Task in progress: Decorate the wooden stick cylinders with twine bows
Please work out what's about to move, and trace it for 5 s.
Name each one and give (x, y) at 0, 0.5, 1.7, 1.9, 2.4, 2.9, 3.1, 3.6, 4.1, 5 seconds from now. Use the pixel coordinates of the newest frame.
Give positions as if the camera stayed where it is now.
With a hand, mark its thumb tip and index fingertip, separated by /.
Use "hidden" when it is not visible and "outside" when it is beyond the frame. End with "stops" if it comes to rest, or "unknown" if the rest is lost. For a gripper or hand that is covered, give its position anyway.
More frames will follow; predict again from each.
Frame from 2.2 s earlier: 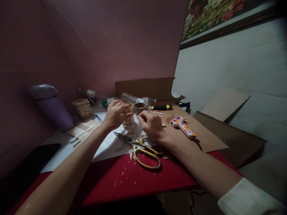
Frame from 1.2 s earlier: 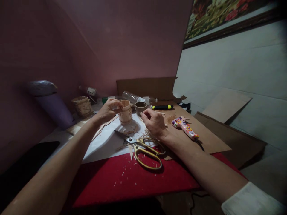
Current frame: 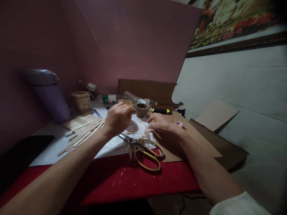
length of jute twine: (147, 132) (142, 123) (146, 112) (143, 109) (140, 109) (139, 110) (135, 117) (125, 105) (119, 102) (110, 105)
left hand: (133, 111)/(134, 113) (138, 120)/(140, 121) (139, 120)/(139, 125) (140, 116)/(140, 120) (132, 103)/(133, 109) (126, 101)/(129, 105) (125, 101)/(130, 102) (111, 89)/(111, 92) (96, 83)/(94, 89) (99, 85)/(97, 88)
right hand: (152, 126)/(150, 128) (150, 130)/(145, 131) (160, 102)/(161, 100) (158, 104)/(158, 101) (150, 110)/(150, 111) (145, 117)/(145, 119) (139, 119)/(140, 122) (135, 120)/(138, 127) (146, 119)/(152, 123) (154, 109)/(157, 113)

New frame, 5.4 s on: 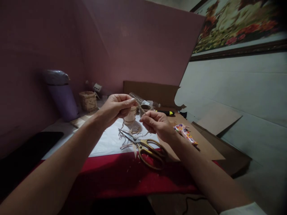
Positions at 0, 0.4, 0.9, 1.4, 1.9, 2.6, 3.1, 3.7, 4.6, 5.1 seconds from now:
length of jute twine: (139, 108) (141, 115) (145, 120) (143, 113) (137, 118) (130, 123) (134, 122) (138, 121) (139, 121) (137, 124)
left hand: (138, 100)/(135, 107) (140, 118)/(135, 123) (145, 116)/(144, 118) (141, 106)/(137, 110) (132, 115)/(128, 117) (120, 122)/(119, 122) (116, 120)/(118, 120) (118, 115)/(121, 116) (119, 116)/(121, 117) (135, 122)/(137, 121)
right hand: (143, 117)/(143, 119) (155, 105)/(150, 109) (147, 112)/(147, 121) (147, 111)/(150, 118) (141, 119)/(143, 124) (140, 126)/(141, 129) (142, 124)/(142, 126) (143, 122)/(143, 123) (144, 123)/(144, 124) (135, 125)/(134, 123)

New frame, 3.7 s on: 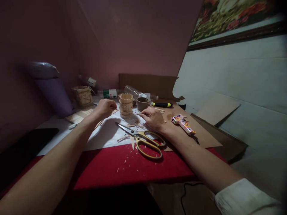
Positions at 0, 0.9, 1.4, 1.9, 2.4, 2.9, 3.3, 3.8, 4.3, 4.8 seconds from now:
wooden stick cylinder: (126, 105) (126, 105) (126, 105) (126, 105) (126, 105) (122, 103) (121, 106) stops
length of jute twine: (135, 113) (136, 114) (133, 116) (138, 119) (136, 113) stops
left hand: (114, 109)/(117, 110) (115, 110)/(118, 111) (131, 114)/(133, 113) (134, 113)/(136, 113) (121, 99)/(127, 95) (122, 99)/(127, 98) (123, 98)/(125, 96) (121, 98)/(124, 95) (122, 100)/(122, 96) (122, 102)/(125, 98)
right hand: (140, 114)/(140, 116) (142, 116)/(141, 117) (131, 117)/(131, 116) (138, 108)/(131, 116) (133, 112)/(133, 119) (135, 111)/(135, 117) (135, 112)/(134, 118) stops

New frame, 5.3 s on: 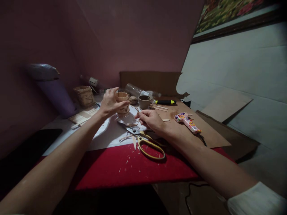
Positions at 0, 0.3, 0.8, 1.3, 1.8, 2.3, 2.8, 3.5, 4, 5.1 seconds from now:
length of jute twine: (138, 112) (138, 112) (138, 111) (138, 112) (136, 113) (135, 114) (135, 115) (136, 111) (138, 103) (134, 98)
left hand: (128, 102)/(120, 88) (126, 100)/(118, 87) (130, 101)/(119, 85) (129, 101)/(120, 84) (126, 100)/(118, 86) (128, 100)/(118, 86) (121, 101)/(117, 86) (135, 107)/(128, 112) (134, 100)/(127, 105) (108, 84)/(108, 90)
right hand: (136, 113)/(136, 118) (136, 112)/(135, 119) (136, 112)/(135, 118) (137, 113)/(136, 119) (136, 115)/(140, 123) (136, 116)/(140, 125) (137, 117)/(140, 125) (137, 114)/(135, 118) (145, 103)/(148, 112) (156, 103)/(159, 105)

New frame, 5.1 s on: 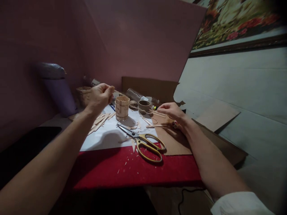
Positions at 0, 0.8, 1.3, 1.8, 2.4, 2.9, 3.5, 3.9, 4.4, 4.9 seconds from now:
length of jute twine: (136, 102) (139, 115) (141, 112) (139, 114) (140, 113) (140, 115) (140, 116) (140, 106) (142, 103) (145, 104)
left hand: (113, 88)/(112, 93) (142, 107)/(134, 116) (140, 109)/(139, 113) (140, 110)/(138, 115) (141, 107)/(140, 113) (139, 112)/(141, 114) (134, 115)/(137, 117) (129, 104)/(131, 107) (122, 101)/(124, 102) (119, 98)/(122, 99)
right hand: (156, 109)/(158, 111) (139, 114)/(140, 114) (141, 110)/(142, 114) (140, 110)/(142, 116) (140, 110)/(142, 114) (144, 115)/(141, 116) (142, 113)/(144, 116) (154, 102)/(149, 108) (171, 92)/(172, 112) unknown

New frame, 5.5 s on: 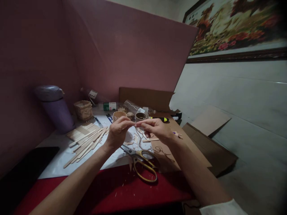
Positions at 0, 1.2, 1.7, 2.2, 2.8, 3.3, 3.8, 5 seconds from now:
left hand: (132, 124)/(136, 125) (134, 127)/(136, 129) (135, 130)/(135, 133) (137, 129)/(139, 130) (134, 130)/(134, 133) (137, 127)/(138, 129) (134, 130)/(136, 133) (135, 130)/(136, 133)
right hand: (140, 125)/(138, 128) (136, 130)/(138, 132) (138, 134)/(137, 137) (138, 132)/(141, 135) (137, 133)/(138, 136) (138, 132)/(140, 135) (138, 131)/(140, 135) (137, 133)/(142, 136)

